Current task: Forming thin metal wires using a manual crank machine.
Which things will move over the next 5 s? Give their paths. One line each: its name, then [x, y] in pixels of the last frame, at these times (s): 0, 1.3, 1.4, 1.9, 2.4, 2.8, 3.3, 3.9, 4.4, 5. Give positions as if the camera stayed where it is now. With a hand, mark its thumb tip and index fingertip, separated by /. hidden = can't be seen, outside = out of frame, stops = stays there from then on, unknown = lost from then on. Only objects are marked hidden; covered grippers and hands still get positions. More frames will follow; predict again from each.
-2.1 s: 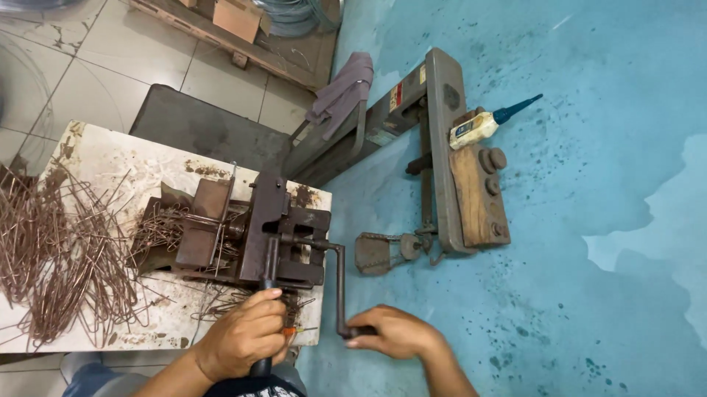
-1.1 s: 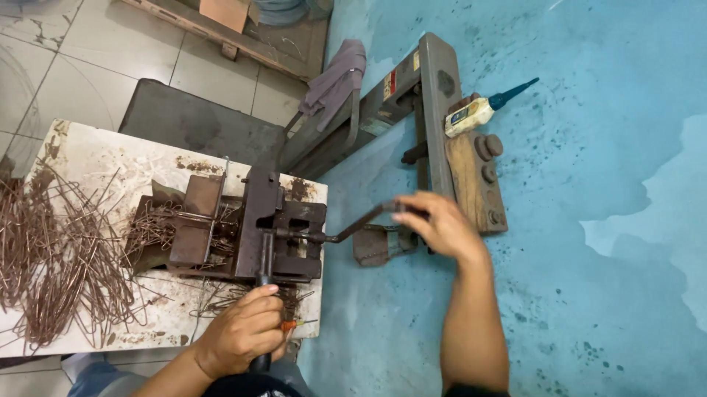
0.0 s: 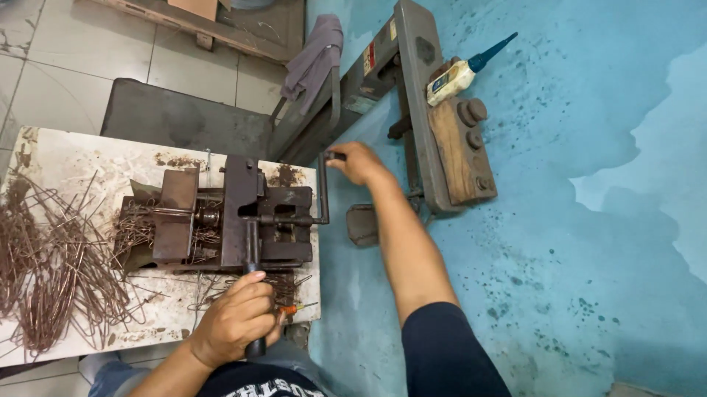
black metal hand crank: [323, 190] [325, 258] [323, 257] [334, 268] [341, 261] [336, 258] [331, 239] stops
hinged clamp lever with black grip: [252, 245] [263, 157] [258, 134] [244, 105] [242, 103] [240, 107] [238, 94] stops
thin copper-coloured wire: hidden hidden hidden hidden hidden hidden hidden [114, 331] [128, 316] [237, 305]
left hand: [284, 317]/[262, 328] [315, 121]/[277, 154] [307, 78]/[275, 116] [284, 22]/[269, 24] [270, 26]/[248, 15] [240, 80]/[233, 22] [117, 276]/[117, 259] [100, 351]/[106, 337] [99, 338]/[97, 322] [232, 318]/[237, 313]
right hand: [326, 162]/[328, 151] [312, 282]/[318, 289] [310, 279]/[326, 266] [326, 291]/[330, 293] [333, 277]/[333, 278] [322, 273]/[323, 270] [257, 312]/[261, 311] [126, 334]/[136, 322] [165, 335]/[169, 329] [245, 307]/[241, 284]

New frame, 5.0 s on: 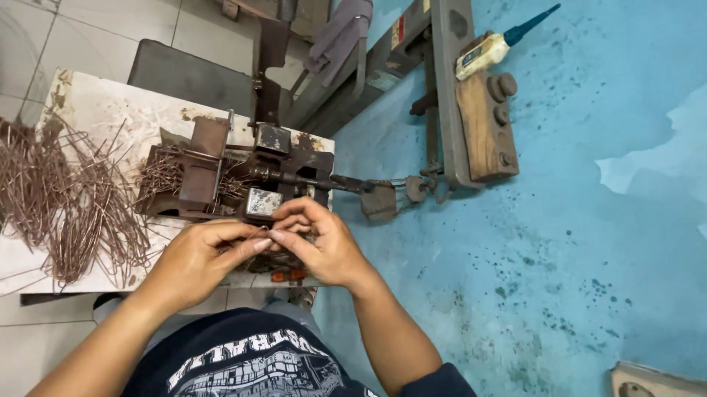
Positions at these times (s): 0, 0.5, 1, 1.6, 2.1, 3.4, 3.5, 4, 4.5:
black metal hand crank: [351, 184] [351, 184] [351, 184] [351, 184] [351, 184] [351, 184] [351, 184] [342, 203] [338, 197]
thin copper-coloured wire: [268, 234] [276, 232] [282, 246] [269, 217] [261, 170] [249, 170] [249, 168] [248, 165] hidden
left hand: [264, 244]/[267, 243] [272, 220]/[278, 221] [278, 233]/[282, 236] [237, 182]/[241, 174] [201, 161]/[204, 149] [200, 177]/[223, 180] [205, 178]/[224, 179] [206, 184]/[229, 163] [224, 193]/[247, 142]
right hand: [276, 237]/[274, 215] [281, 250]/[275, 248] [282, 251]/[264, 255] [304, 244]/[296, 244] [316, 178]/[318, 181] [339, 218]/[339, 215] [364, 215]/[374, 203] [338, 201]/[343, 210] [336, 213]/[338, 211]

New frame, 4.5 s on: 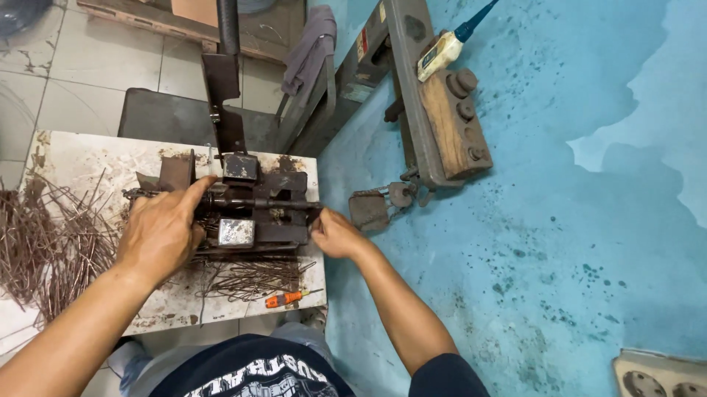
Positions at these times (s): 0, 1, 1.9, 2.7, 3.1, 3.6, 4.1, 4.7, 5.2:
black metal hand crank: [316, 215] [330, 248] [297, 172] [263, 167] [278, 235] [285, 169] [213, 189] [267, 236] [297, 154]
hinged clamp lever with black grip: [224, 75] [231, 78] [242, 229] [241, 229] [239, 230] [238, 225] [237, 226] [237, 227] [244, 223]
left hand: [191, 229]/[207, 176] outside [267, 293]/[253, 300] [265, 296]/[251, 303] [263, 293]/[247, 304] [263, 291]/[247, 300] [261, 289]/[246, 301] [261, 290]/[246, 302] [273, 286]/[257, 296]
right hand: [315, 231]/[318, 229] [300, 270]/[309, 245] [340, 138]/[342, 119] [348, 146]/[349, 129] [311, 280]/[312, 270] [317, 153]/[319, 141] [361, 253]/[353, 240] [311, 281]/[313, 275] [343, 141]/[345, 129]

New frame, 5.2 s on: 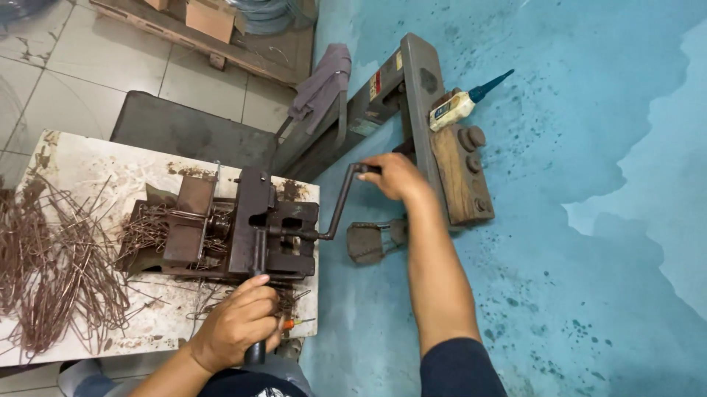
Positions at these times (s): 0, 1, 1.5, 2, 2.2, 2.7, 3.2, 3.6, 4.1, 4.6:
black metal hand crank: [341, 202] [327, 277] [331, 280] [338, 279] [336, 279] [330, 270] [328, 270] [330, 270] [334, 279] [326, 267]
hinged clamp lever with black grip: [260, 253] [261, 254] [277, 221] [265, 130] [258, 119] [258, 104] stops
left hand: [285, 321]/[267, 330] [287, 328]/[274, 331] [325, 196]/[300, 211] [314, 63]/[296, 74] [294, 70]/[269, 54] [226, 217]/[224, 210] [193, 252]/[207, 267] [200, 247]/[200, 270] [196, 240]/[226, 223] [172, 236]/[180, 211]
right hand: [358, 179]/[359, 167] [302, 322]/[340, 329] [368, 305]/[373, 323] [324, 308]/[330, 321] [319, 306]/[329, 322] [310, 291]/[320, 305] [308, 290]/[316, 302] [309, 289]/[313, 296] [318, 314]/[325, 325] [292, 318]/[313, 297]

